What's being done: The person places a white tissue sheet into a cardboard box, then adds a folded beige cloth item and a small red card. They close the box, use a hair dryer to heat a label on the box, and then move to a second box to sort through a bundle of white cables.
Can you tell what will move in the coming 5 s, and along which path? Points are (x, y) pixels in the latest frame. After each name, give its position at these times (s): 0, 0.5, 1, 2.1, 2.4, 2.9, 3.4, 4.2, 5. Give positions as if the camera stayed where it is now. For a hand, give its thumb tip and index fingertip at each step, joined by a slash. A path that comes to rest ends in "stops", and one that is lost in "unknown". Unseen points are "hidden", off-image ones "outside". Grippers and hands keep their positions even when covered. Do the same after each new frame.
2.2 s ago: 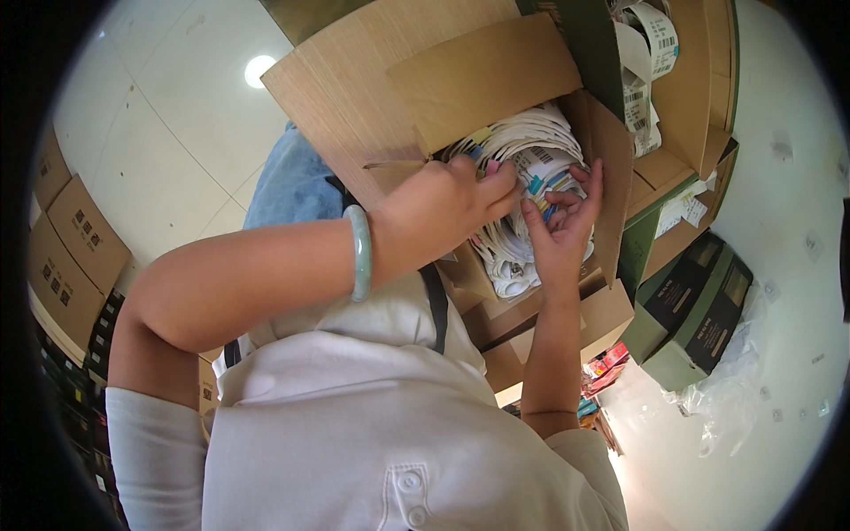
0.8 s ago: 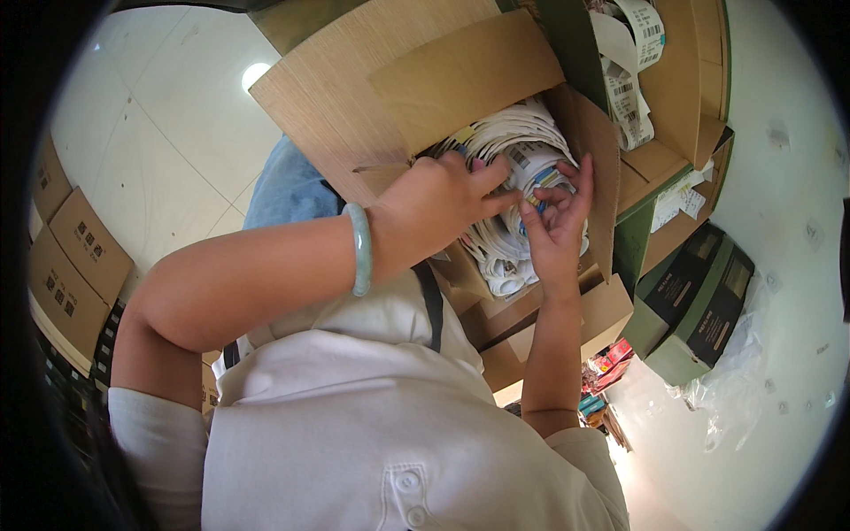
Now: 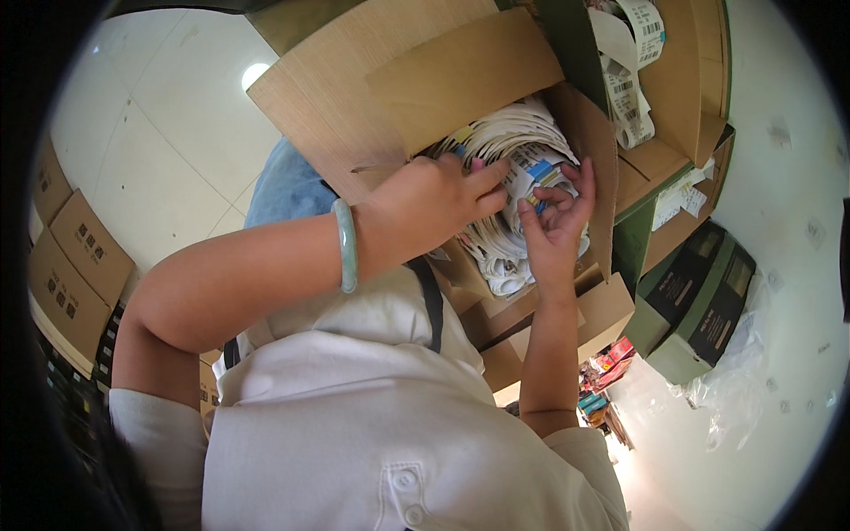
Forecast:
left hand: (452, 203)/(487, 186) (475, 191)/(533, 182) (473, 187)/(504, 168) (473, 192)/(525, 188) (462, 197)/(503, 192) (467, 193)/(533, 207) (467, 200)/(509, 200) (473, 196)/(528, 201) (467, 201)/(510, 205)
right hand: (521, 204)/(586, 162) (521, 205)/(582, 156) (517, 200)/(570, 162) (518, 210)/(568, 177) stops

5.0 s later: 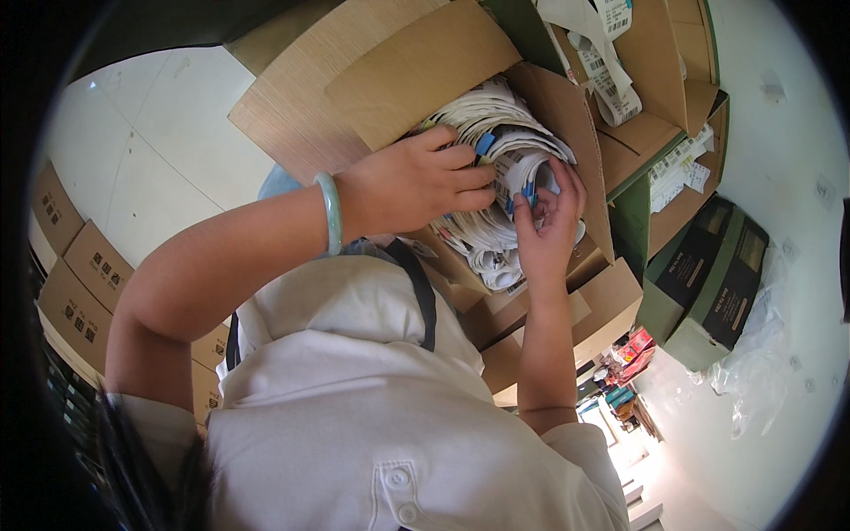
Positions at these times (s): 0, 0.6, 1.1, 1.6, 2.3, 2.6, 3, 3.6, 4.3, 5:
left hand: (446, 196)/(491, 196) (465, 205)/(503, 205) (456, 216)/(489, 211) (453, 216)/(485, 211) (466, 213)/(504, 206) (463, 221)/(496, 211) (458, 216)/(493, 206) (474, 218)/(502, 209) (458, 214)/(502, 201) (471, 204)/(516, 186)

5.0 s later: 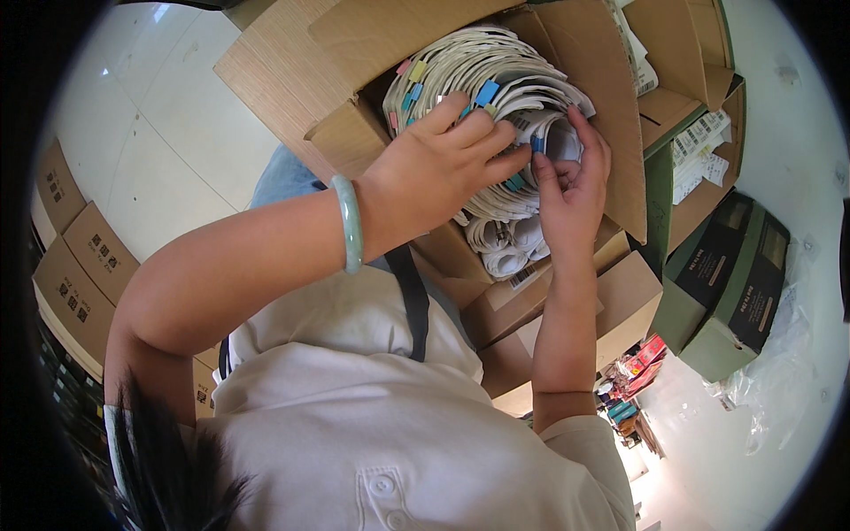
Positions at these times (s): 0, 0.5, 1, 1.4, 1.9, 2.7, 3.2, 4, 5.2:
small roll of white barcode labels: (485, 235) (485, 235) (485, 235) (485, 235) (485, 235) (485, 235) (485, 235) (471, 217) (475, 213)
left hand: (471, 169)/(524, 149) (466, 173)/(506, 145) (456, 168)/(494, 155) (466, 169)/(500, 156) (456, 170)/(507, 157) (438, 170)/(507, 144) (457, 193)/(514, 142) (460, 182)/(501, 171) (451, 187)/(469, 205)
right hand: (540, 157)/(572, 110) (543, 155)/(569, 124) (544, 157)/(552, 135) (547, 165)/(537, 142) (553, 156)/(564, 149) (556, 188)/(559, 148) (490, 263)/(510, 243) (448, 252)/(466, 224) (415, 240)/(442, 207)

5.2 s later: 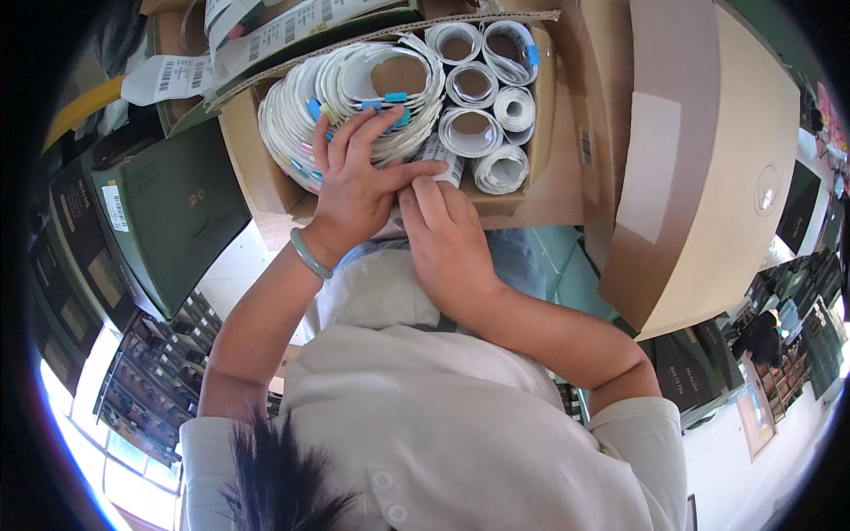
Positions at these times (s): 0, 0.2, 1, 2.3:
left hand: (404, 170)/(436, 162) (401, 171)/(434, 164) (398, 168)/(441, 161) (432, 168)/(451, 147)
right hand: (418, 229)/(406, 193) (425, 234)/(418, 201) (521, 178)/(531, 180) (514, 167)/(515, 137)

